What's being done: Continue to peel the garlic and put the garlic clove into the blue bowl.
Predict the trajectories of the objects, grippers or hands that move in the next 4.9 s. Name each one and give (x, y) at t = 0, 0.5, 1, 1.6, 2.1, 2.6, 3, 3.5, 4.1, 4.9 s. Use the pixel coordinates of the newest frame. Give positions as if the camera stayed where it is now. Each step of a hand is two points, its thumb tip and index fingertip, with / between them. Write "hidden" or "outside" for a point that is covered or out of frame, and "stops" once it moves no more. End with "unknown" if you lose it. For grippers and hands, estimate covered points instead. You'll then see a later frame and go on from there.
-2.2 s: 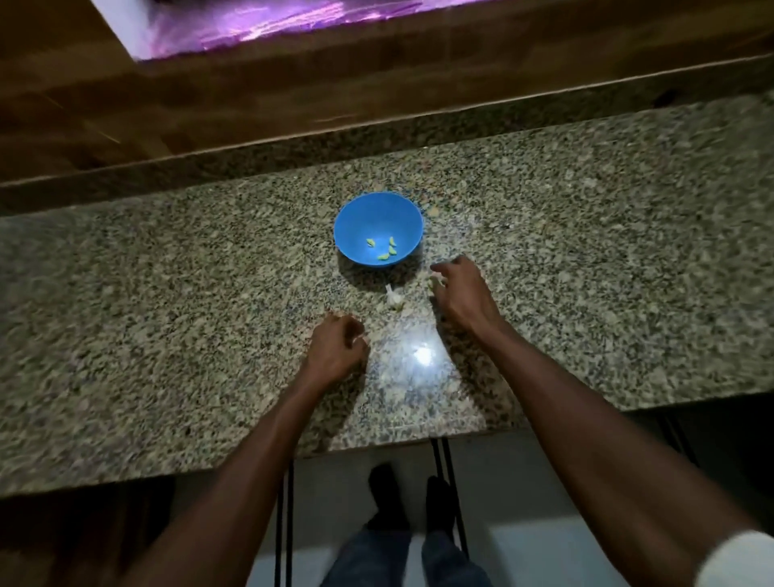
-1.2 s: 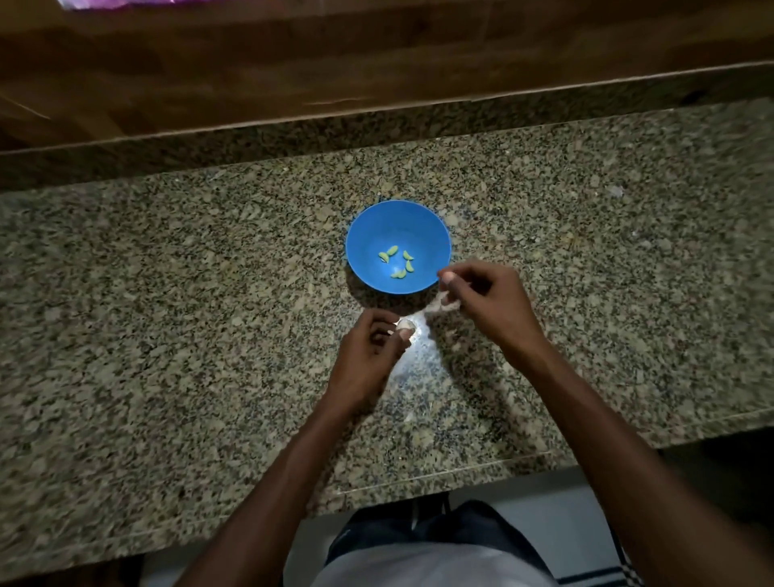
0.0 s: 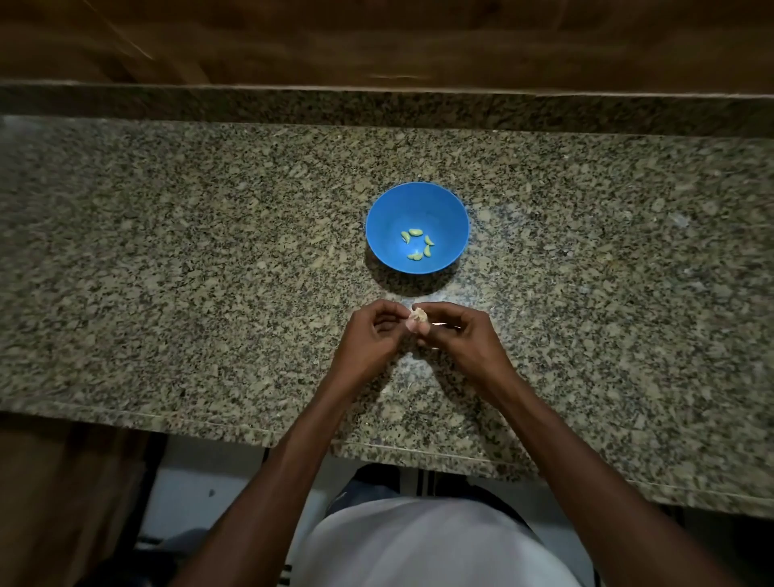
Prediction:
partial garlic bulb: (418, 317) (409, 328) (400, 331) (400, 330) (403, 334) (403, 334) (405, 331) stops
left hand: (415, 324)/(408, 319) (410, 339)/(402, 331) (400, 337)/(394, 332) (401, 337)/(393, 335) (401, 339)/(395, 337) (406, 335)/(395, 327) (409, 332)/(396, 326) (393, 340)/(399, 322) (401, 333)/(397, 323) (404, 335)/(399, 331)
right hand: (415, 326)/(417, 311) (400, 336)/(406, 321) (391, 337)/(396, 328) (395, 333)/(396, 326) (394, 338)/(402, 329) (403, 338)/(396, 327) (406, 337)/(402, 324) (412, 324)/(404, 331) (403, 337)/(405, 319) (402, 337)/(402, 326)

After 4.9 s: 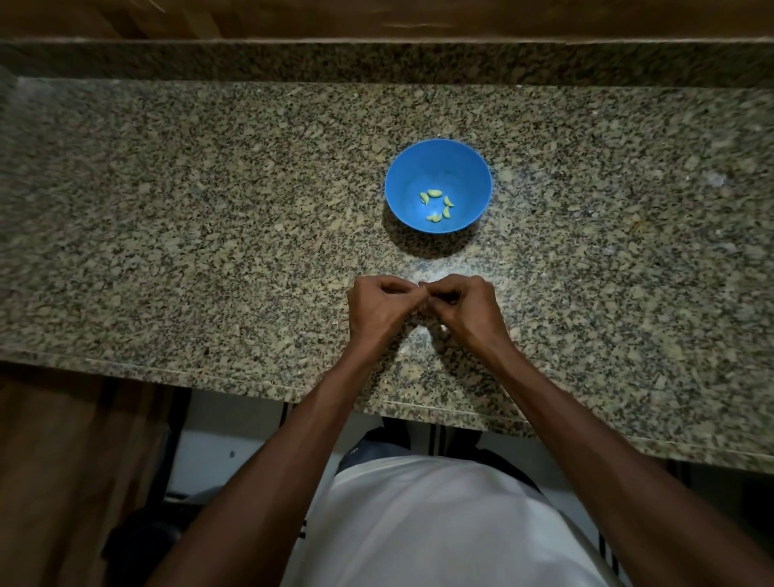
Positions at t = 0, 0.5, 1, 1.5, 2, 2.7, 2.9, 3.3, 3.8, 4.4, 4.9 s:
partial garlic bulb: (423, 288) (435, 287) (415, 273) stops
garlic clove: hidden (403, 293) (402, 306) (421, 311) (427, 309) (428, 305) (428, 304) (428, 301) (418, 298) stops
left hand: (424, 295)/(418, 291) (396, 291)/(401, 293) (400, 316)/(400, 302) (420, 313)/(400, 298) (411, 327)/(393, 289) (411, 332)/(391, 284) (412, 331)/(391, 282) (404, 321)/(395, 294) (413, 304)/(412, 298) (418, 305)/(409, 290) (412, 305)/(407, 295)
right hand: (421, 297)/(421, 287) (437, 292)/(435, 295) (424, 291)/(421, 284) (424, 315)/(427, 309) (438, 311)/(435, 314) (443, 316)/(437, 316) (441, 325)/(434, 319) (427, 302)/(429, 300) (425, 304)/(423, 298) (425, 308)/(423, 299) (430, 301)/(421, 290)

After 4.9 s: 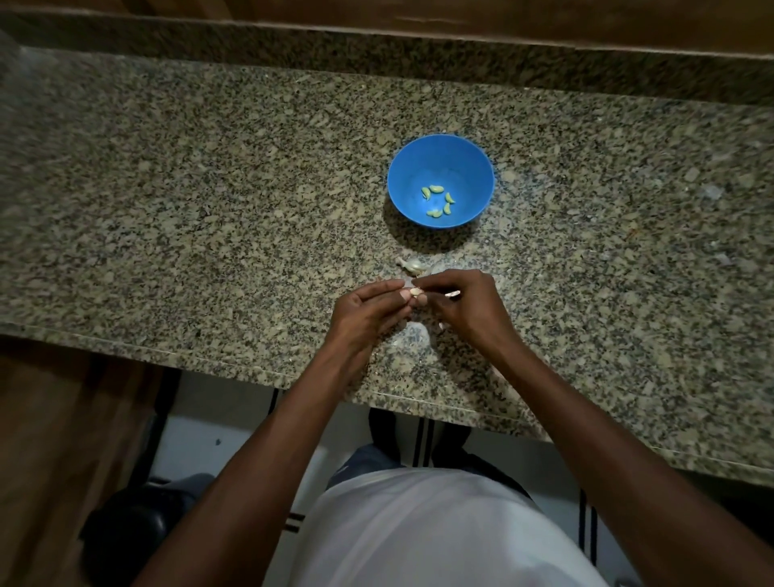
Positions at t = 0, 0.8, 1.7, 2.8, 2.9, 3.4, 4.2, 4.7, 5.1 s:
garlic clove: (416, 293) (408, 301) (419, 298) (410, 302) (410, 305) (411, 312) stops
left hand: (408, 297)/(404, 288) (405, 304)/(402, 299) (398, 312)/(394, 305) (408, 305)/(404, 298) (410, 307)/(406, 300) (408, 317)/(406, 307) (406, 313)/(406, 304) (407, 308)/(400, 300) (404, 311)/(402, 308)
right hand: (426, 295)/(418, 283) (437, 311)/(414, 294) (420, 305)/(416, 296) (410, 307)/(410, 304) (414, 307)/(412, 308) (417, 322)/(414, 323) stops

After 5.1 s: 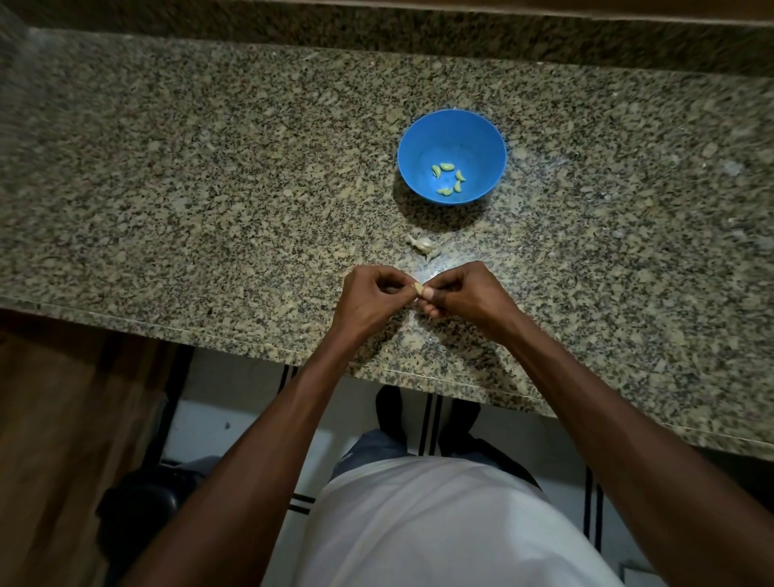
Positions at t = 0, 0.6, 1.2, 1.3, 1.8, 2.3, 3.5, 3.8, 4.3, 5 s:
garlic clove: (420, 288) (414, 279) (423, 285) (422, 284) (417, 288) (418, 283) (428, 278) (427, 276) (424, 276) (442, 277)
left hand: (415, 288)/(412, 285) (408, 277)/(406, 274) (416, 285)/(415, 280) (417, 285)/(415, 281) (413, 282)/(412, 288) (409, 281)/(412, 284) (417, 267)/(415, 275) (415, 268)/(411, 274) (425, 278)/(421, 267) (429, 281)/(424, 273)
right hand: (425, 295)/(422, 297) (416, 281)/(416, 279) (425, 288)/(421, 290) (427, 288)/(423, 292) (423, 283)/(421, 287) (424, 282)/(426, 269) (429, 280)/(428, 276) (432, 281)/(430, 273) (431, 282)/(429, 275) (448, 279)/(439, 283)

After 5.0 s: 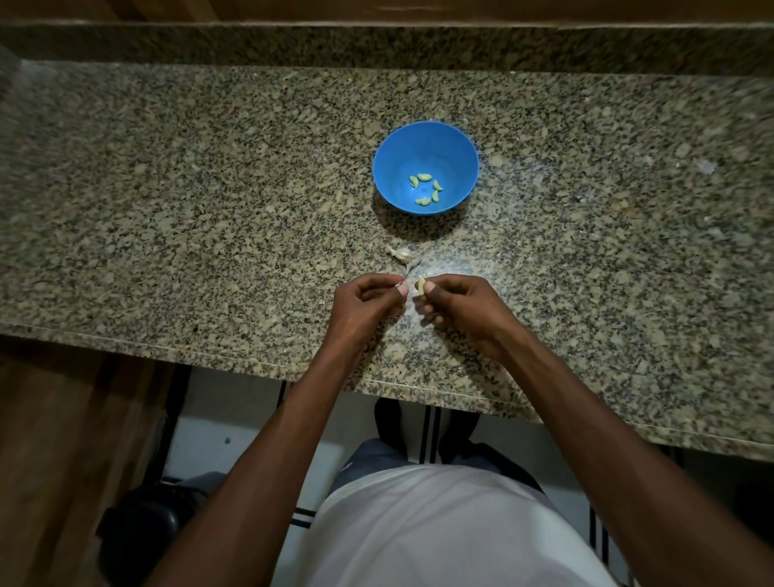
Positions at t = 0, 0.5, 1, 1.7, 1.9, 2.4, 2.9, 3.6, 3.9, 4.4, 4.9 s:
garlic clove: (421, 286) (415, 279) (408, 283) (415, 287) (416, 285) (458, 253) stops
bits of garlic skin: hidden hidden hidden hidden hidden (379, 286) (350, 279) (336, 287) (342, 292) (340, 295) (333, 293)
bits of garlic skin: hidden hidden hidden hidden hidden hidden hidden hidden (413, 346) (411, 267) (409, 303)
left hand: (406, 291)/(402, 283) (413, 285)/(410, 275) (404, 288)/(406, 283) (409, 286)/(408, 284) (407, 285)/(405, 285) (379, 288)/(374, 287) (352, 280)/(355, 274) (338, 286)/(342, 283) (344, 292)/(349, 289) (349, 296)/(351, 288) (343, 293)/(344, 284)
right hand: (426, 288)/(418, 292) (420, 290)/(417, 284) (409, 292)/(414, 286) (414, 297)/(420, 290) (412, 300)/(419, 282) (460, 264)/(461, 249) (413, 304)/(415, 306) (379, 335)/(383, 333) (403, 348)/(401, 340) (407, 270)/(412, 262) (424, 297)/(417, 300)

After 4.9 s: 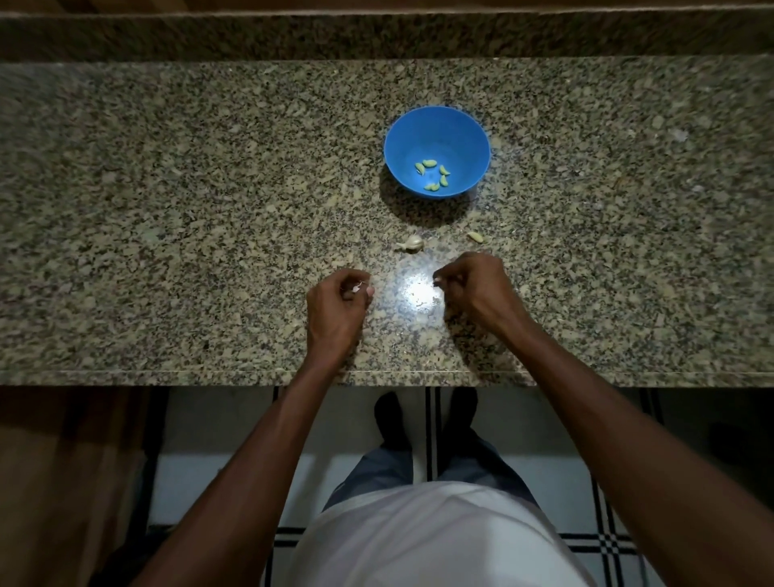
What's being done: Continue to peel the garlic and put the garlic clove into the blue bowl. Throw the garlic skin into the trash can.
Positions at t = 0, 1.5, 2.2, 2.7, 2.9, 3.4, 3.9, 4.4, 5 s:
bits of garlic skin: (358, 288) (370, 308) (378, 324) (381, 326) (382, 327) (161, 516) outside outside outside
bits of garlic skin: (438, 288) (422, 329) (427, 328) (431, 327) (432, 307) (189, 456) outside outside outside
left hand: (368, 286)/(367, 278) (373, 305)/(376, 299) (375, 319)/(380, 315) (397, 360)/(404, 360) (382, 327)/(392, 327) (163, 513)/(156, 509) outside outside outside
right hand: (453, 280)/(445, 285) (431, 350)/(420, 326) (441, 353)/(434, 342) (433, 329)/(430, 323) (433, 307)/(430, 300) (192, 458)/(182, 453) outside outside outside

